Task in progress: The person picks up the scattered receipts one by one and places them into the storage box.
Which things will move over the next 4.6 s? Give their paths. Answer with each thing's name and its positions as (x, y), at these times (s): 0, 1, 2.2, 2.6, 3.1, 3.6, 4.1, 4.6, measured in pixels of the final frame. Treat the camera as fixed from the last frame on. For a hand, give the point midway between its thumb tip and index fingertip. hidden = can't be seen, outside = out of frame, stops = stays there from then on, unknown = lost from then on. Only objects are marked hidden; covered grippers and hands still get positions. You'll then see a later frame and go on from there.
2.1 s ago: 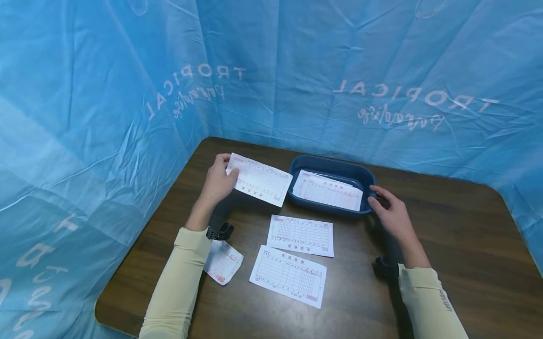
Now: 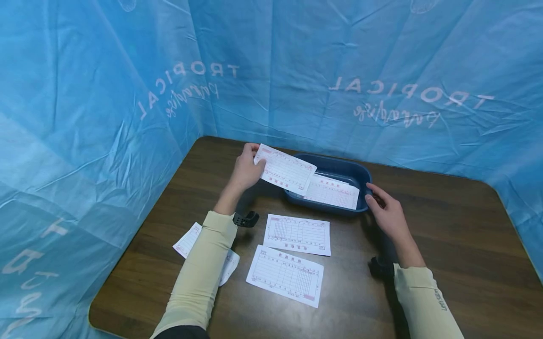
white paper receipt: (284, 169) (301, 173) (328, 184) (328, 189) stops
left hand: (263, 152) (281, 154) (310, 166) (311, 163) (312, 162) (298, 165) (279, 170) (261, 179)

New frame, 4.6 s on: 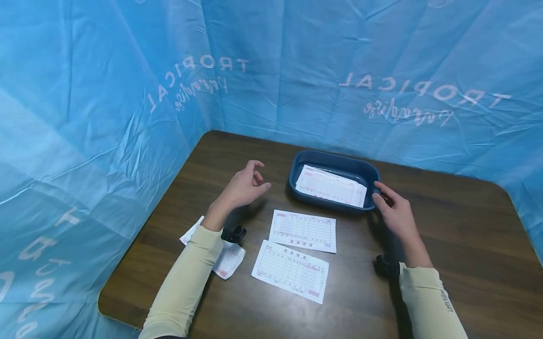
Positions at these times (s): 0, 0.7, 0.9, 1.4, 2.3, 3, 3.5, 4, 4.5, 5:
curled white paper receipt: (225, 257) (225, 257) (225, 257) (225, 257) (215, 247) (217, 248) (219, 240) (221, 230) (224, 225) (226, 221)
left hand: (268, 175) (249, 191) (242, 196) (217, 211) (206, 227) (207, 230) (204, 223) (202, 220) (202, 216) (205, 211)

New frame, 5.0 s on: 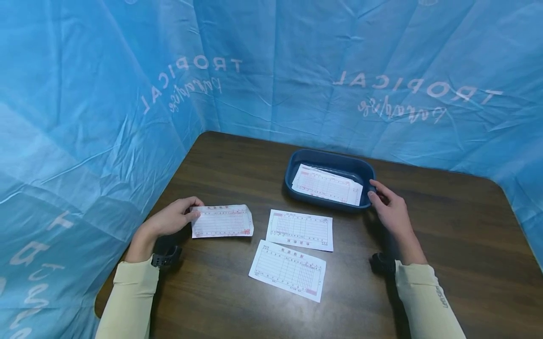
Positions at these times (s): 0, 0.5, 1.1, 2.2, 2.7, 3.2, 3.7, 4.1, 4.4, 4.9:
curled white paper receipt: (221, 221) (224, 219) (228, 217) (239, 213) (244, 209) (247, 207) (252, 202) (259, 196) (262, 196) (266, 191)
left hand: (202, 212) (205, 209) (208, 208) (219, 203) (225, 199) (227, 197) (232, 193) (238, 187) (241, 185) (246, 181)

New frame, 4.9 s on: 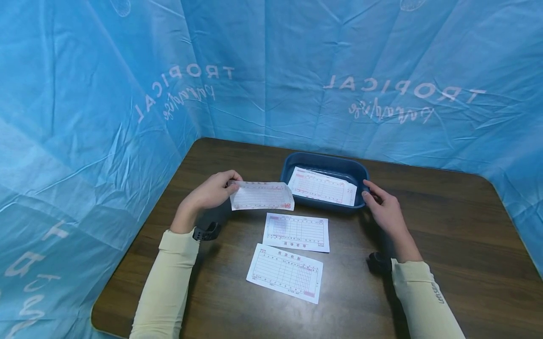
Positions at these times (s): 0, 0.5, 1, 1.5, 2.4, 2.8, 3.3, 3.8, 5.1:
curled white paper receipt: (261, 195) (266, 190) (273, 185) (284, 183) (302, 179) (308, 178) (315, 177) (321, 179) (324, 189)
left hand: (241, 186) (246, 180) (253, 176) (264, 172) (283, 167) (288, 165) (297, 164) (303, 165) (312, 174)

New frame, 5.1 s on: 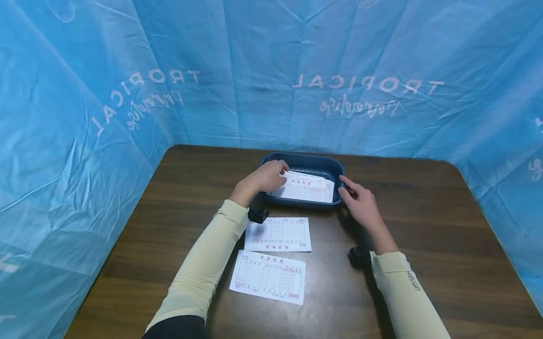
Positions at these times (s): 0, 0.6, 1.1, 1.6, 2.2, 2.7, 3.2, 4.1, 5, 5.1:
left hand: (288, 174) (281, 175) (270, 180) (265, 199) (260, 216) (260, 224) (258, 231) (257, 222) (257, 217) (258, 216)

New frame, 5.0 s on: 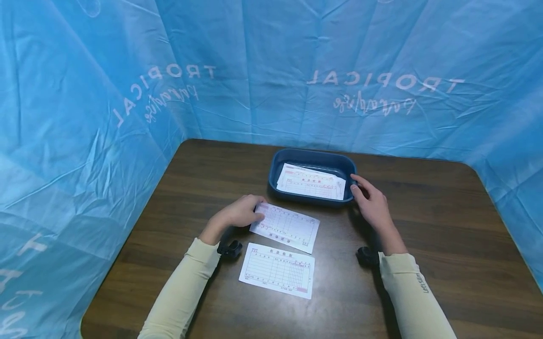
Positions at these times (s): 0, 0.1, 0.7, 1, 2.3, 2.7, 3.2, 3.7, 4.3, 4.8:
white paper receipt: (285, 227) (287, 225) (288, 220) (288, 216) (298, 200) (298, 195) (300, 192) (303, 183) (305, 175) (309, 175)
left hand: (267, 212) (268, 210) (269, 206) (268, 203) (275, 189) (279, 185) (278, 181) (280, 172) (284, 166) (287, 165)

